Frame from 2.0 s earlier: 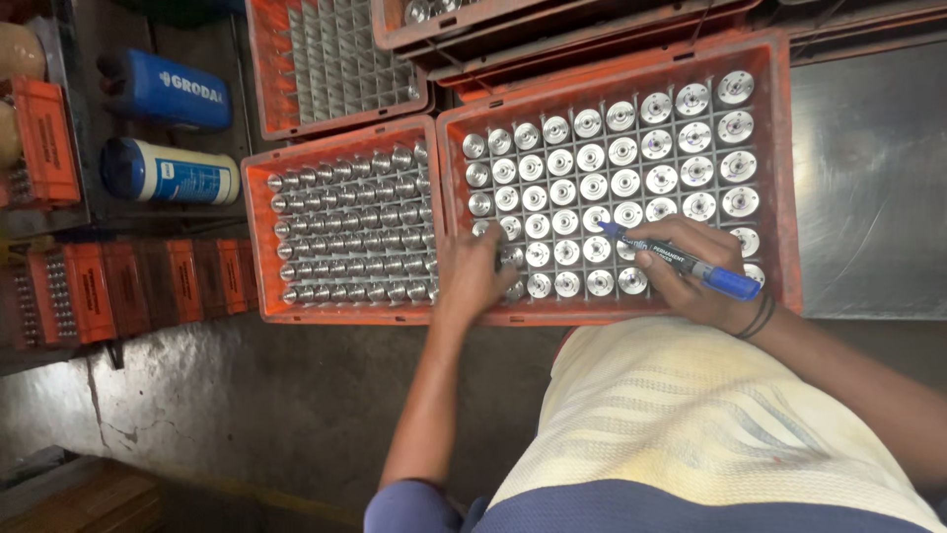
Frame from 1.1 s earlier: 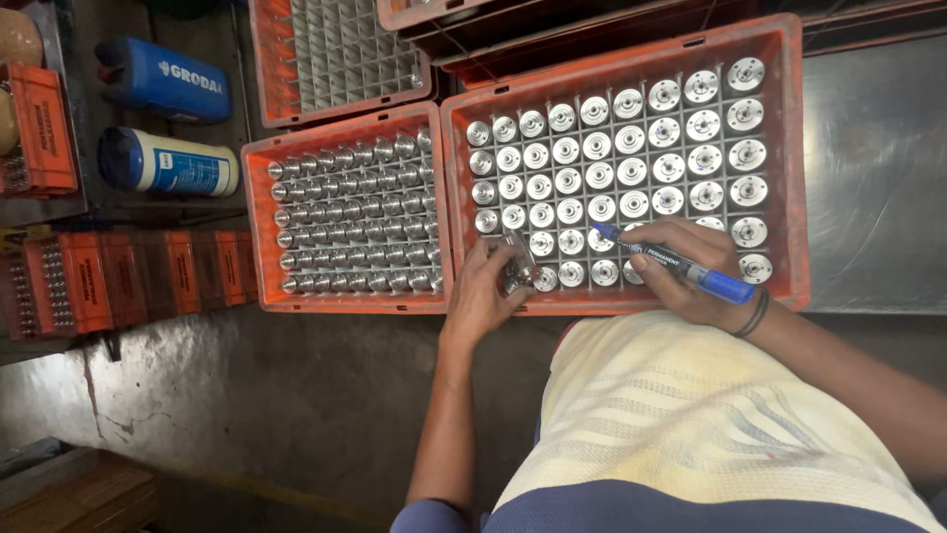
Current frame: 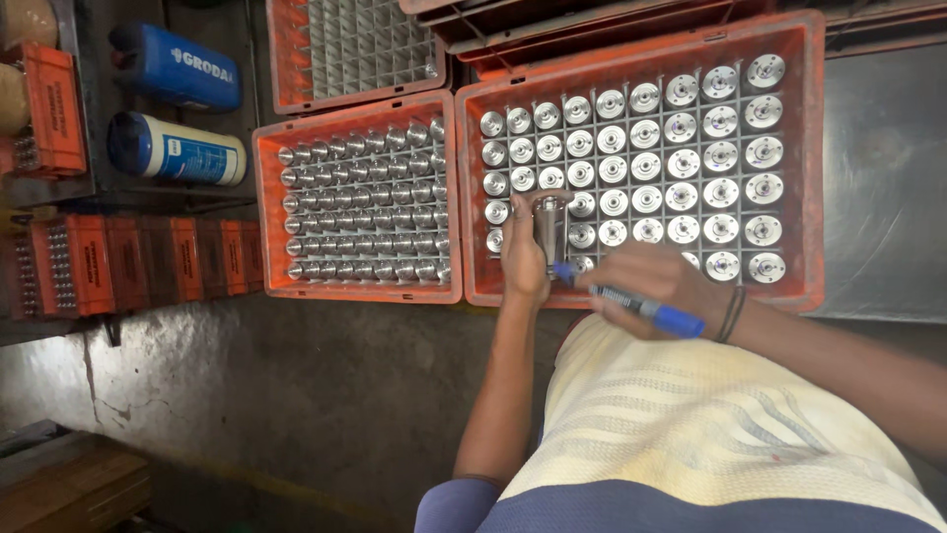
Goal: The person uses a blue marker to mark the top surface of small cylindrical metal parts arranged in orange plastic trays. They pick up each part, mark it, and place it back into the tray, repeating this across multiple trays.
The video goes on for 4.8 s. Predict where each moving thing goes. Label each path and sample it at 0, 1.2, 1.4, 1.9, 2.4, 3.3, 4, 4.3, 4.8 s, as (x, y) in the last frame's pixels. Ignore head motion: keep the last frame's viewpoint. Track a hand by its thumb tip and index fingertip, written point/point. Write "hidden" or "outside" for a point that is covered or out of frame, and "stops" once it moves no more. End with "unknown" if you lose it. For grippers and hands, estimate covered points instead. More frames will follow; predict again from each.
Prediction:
blue marker: (629, 301) (654, 292) (637, 272) (631, 299) (669, 264) (654, 313) (705, 286) (718, 281) (711, 284)
metal cylinder: (550, 230) hidden hidden hidden hidden (522, 234) stops
metal cylinder: hidden (530, 226) (552, 215) (549, 228) (547, 244) hidden hidden hidden (551, 231)
left hand: (510, 199)/(561, 202) (511, 224)/(520, 192) (533, 191)/(562, 186) (531, 207)/(549, 190) (566, 258)/(545, 228) (549, 193)/(576, 193) (575, 253)/(561, 225) (616, 246)/(583, 224) (603, 187)/(619, 192)
right hand: (596, 296)/(586, 283) (615, 282)/(607, 262) (600, 274)/(591, 257) (601, 289)/(592, 274) (631, 256)/(626, 234) (624, 297)/(617, 280) (667, 274)/(662, 253) (679, 268)/(673, 248) (665, 281)/(662, 260)

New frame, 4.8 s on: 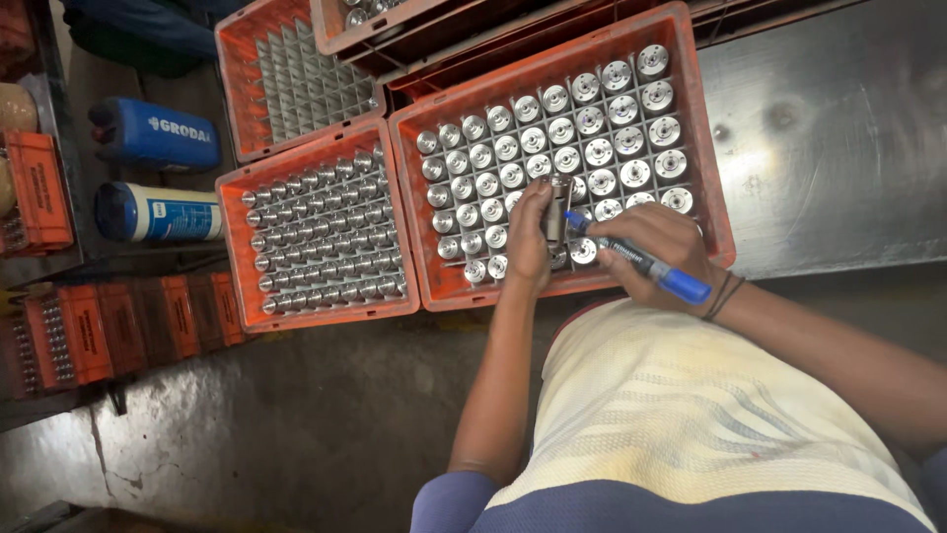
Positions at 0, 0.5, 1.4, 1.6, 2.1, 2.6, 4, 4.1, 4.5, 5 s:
blue marker: (639, 259) (636, 283) (656, 254) (667, 259) (689, 247) (696, 246) (677, 251) (675, 253) (630, 290) (646, 264)
metal cylinder: (583, 250) (583, 250) (583, 250) (583, 250) (583, 250) (560, 234) (592, 242) stops
metal cylinder: hidden hidden hidden hidden hidden hidden (557, 247) (544, 241) (557, 214) (551, 220)
left hand: (542, 186)/(559, 189) (543, 199)/(552, 188) (552, 175)/(562, 163) (557, 178)/(579, 178) (582, 232)/(570, 203) (567, 249)/(559, 218) (562, 259)/(539, 239) (549, 253)/(531, 232) (531, 196)/(549, 186) (556, 219)/(543, 211)
right hand: (599, 263)/(592, 243) (603, 278)/(596, 260) (616, 255)/(612, 235) (620, 259)/(615, 241) (647, 240)/(643, 222) (651, 237)/(646, 218) (638, 243)/(634, 225) (634, 249)/(627, 230) (604, 276)/(595, 258) (611, 263)/(603, 246)

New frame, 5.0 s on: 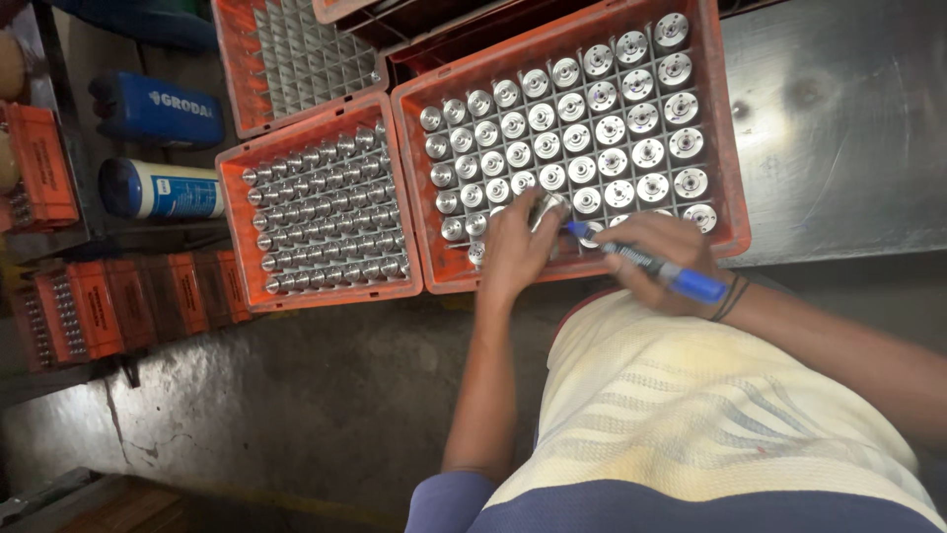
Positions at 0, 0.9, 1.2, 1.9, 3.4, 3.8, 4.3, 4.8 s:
blue marker: (647, 261) (618, 263) (612, 282) (627, 255) (608, 257) (615, 251) (588, 269) (588, 263)
metal cylinder: (549, 212) (548, 231) stops
metal cylinder: hidden (543, 214) (540, 217) (521, 242) stops
metal cylinder: (476, 253) (476, 253) (476, 253) hidden (458, 240) (444, 245) (508, 226) (461, 235)
left hand: (555, 210)/(542, 201) (522, 194)/(550, 188) (537, 196)/(534, 192) (510, 257)/(489, 246) (469, 234)/(467, 227) (457, 247)/(443, 232) (480, 202)/(506, 191) (480, 233)/(466, 219)
right hand: (610, 259)/(602, 240) (581, 272)/(572, 256) (584, 272)/(576, 257) (592, 253)/(584, 233) (575, 257)/(566, 235) (575, 249)/(566, 231) (551, 270)/(543, 255) (552, 267)/(544, 249)

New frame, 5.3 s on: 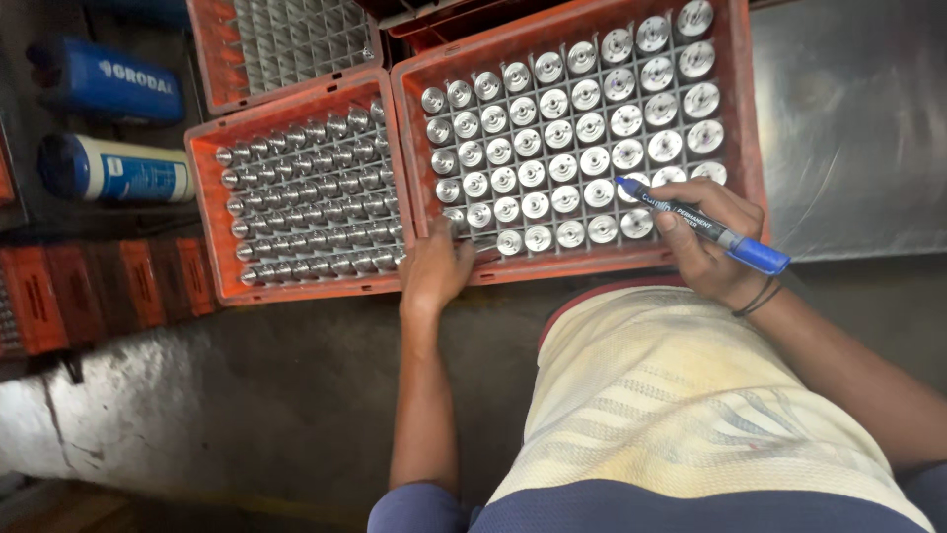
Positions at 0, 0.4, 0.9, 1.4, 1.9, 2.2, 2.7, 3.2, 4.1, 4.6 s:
blue marker: (703, 225) (824, 188) (811, 214) (753, 240) (775, 224) (782, 210) (749, 233) (750, 251) (737, 216) (734, 230)
metal cylinder: (456, 234) (466, 240) (480, 249) stops
metal cylinder: (635, 187) (635, 187) (610, 195) (632, 189) (606, 185) hidden hidden hidden hidden hidden
metal cylinder: hidden (589, 163) (589, 163) (589, 163) (589, 163) (589, 163) (635, 173) (637, 182) hidden hidden
left hand: (470, 240)/(445, 222) (547, 210)/(526, 199) (599, 201)/(574, 186) (599, 160)/(612, 154) (612, 190)/(590, 179) (647, 205)/(612, 181) (609, 144)/(628, 144) (630, 161)/(631, 157) (599, 134)/(614, 127) (613, 154)/(612, 138)
right hand: (661, 211)/(659, 193) (770, 179)/(762, 161) (756, 206)/(749, 187) (700, 235)/(695, 217) (722, 220)/(713, 200) (736, 201)/(727, 183) (699, 233)/(692, 218) (709, 237)/(700, 221) (693, 216)/(691, 195) (691, 231)/(684, 213)

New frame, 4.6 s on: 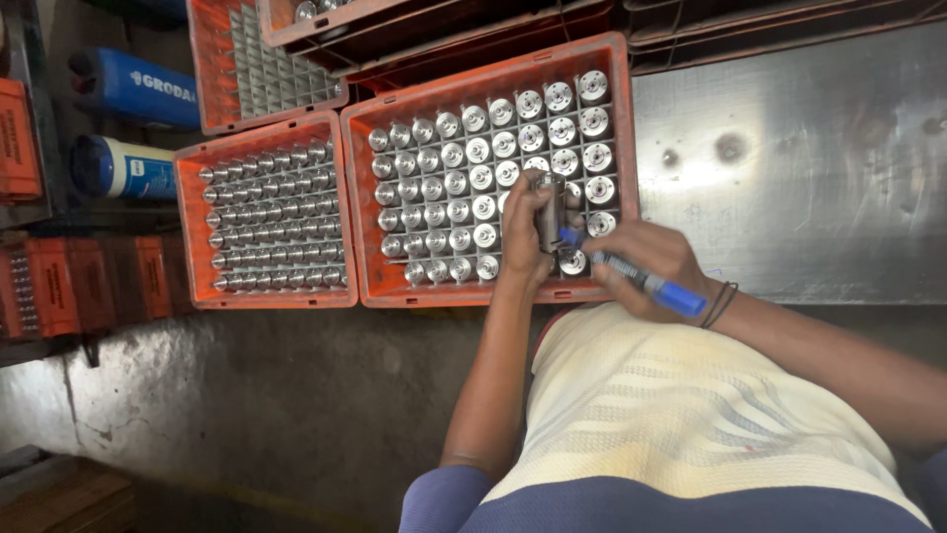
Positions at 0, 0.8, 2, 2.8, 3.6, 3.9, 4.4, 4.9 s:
blue marker: (633, 272) (650, 276) (693, 247) (655, 286) (701, 252) (704, 247) (667, 257) (674, 266)
metal cylinder: hidden (543, 188) (561, 204) hidden hidden hidden hidden hidden
metal cylinder: (599, 190) (599, 190) (599, 190) (566, 183) (585, 191) (601, 194) stops
metal cylinder: (596, 157) (596, 157) (596, 157) (596, 157) (596, 157) (596, 157) (587, 190) (589, 192)
left hand: (545, 193)/(548, 177) (544, 189)/(546, 163) (576, 202)/(554, 177) (542, 152)/(577, 153) (601, 202)/(589, 182) (607, 185)/(579, 155) (567, 153)/(601, 153) (586, 165)/(598, 157)
right hand: (597, 270)/(590, 254) (617, 261)/(612, 246) (653, 232)/(652, 215) (622, 267)/(619, 252) (655, 238)/(654, 221) (664, 232)/(663, 215) (629, 246)/(628, 229) (634, 255)/(629, 240)

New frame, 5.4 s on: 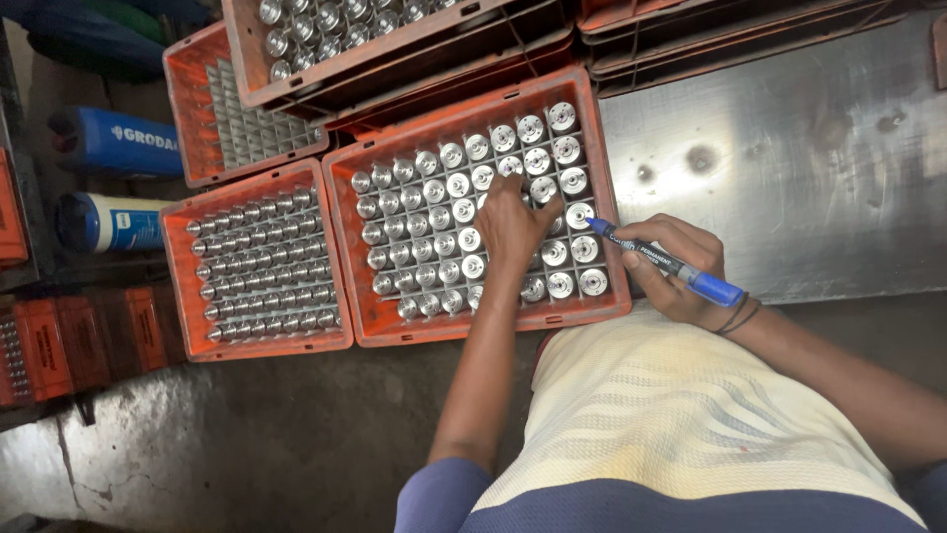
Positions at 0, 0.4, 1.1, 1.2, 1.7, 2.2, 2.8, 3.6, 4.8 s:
blue marker: (664, 261) (630, 286) (637, 272) (645, 260) (644, 264) (630, 269) (631, 265) (616, 255) (629, 256)
metal cylinder: (543, 188) (530, 197) (534, 206) (535, 199) (541, 191) (541, 191) (541, 191) hidden hidden
metal cylinder: hidden hidden hidden hidden (491, 201) (546, 224) (504, 205) hidden hidden
metal cylinder: (509, 166) (509, 166) (509, 166) (509, 166) (509, 166) (509, 166) (509, 166) (538, 201) (507, 160)
left hand: (557, 206)/(524, 187) (514, 175)/(536, 174) (544, 191)/(538, 179) (546, 210)/(523, 182) (500, 208)/(488, 181) (535, 197)/(541, 188) (518, 211)/(500, 187) (516, 169)/(538, 196) (539, 176)/(511, 161)
right hand: (626, 252)/(622, 235) (602, 269)/(597, 253) (602, 268)/(596, 251) (610, 255)/(603, 237) (606, 257)/(600, 241) (588, 276)/(582, 261) (595, 261)/(589, 241) (576, 257)/(572, 242) (592, 252)/(588, 232)

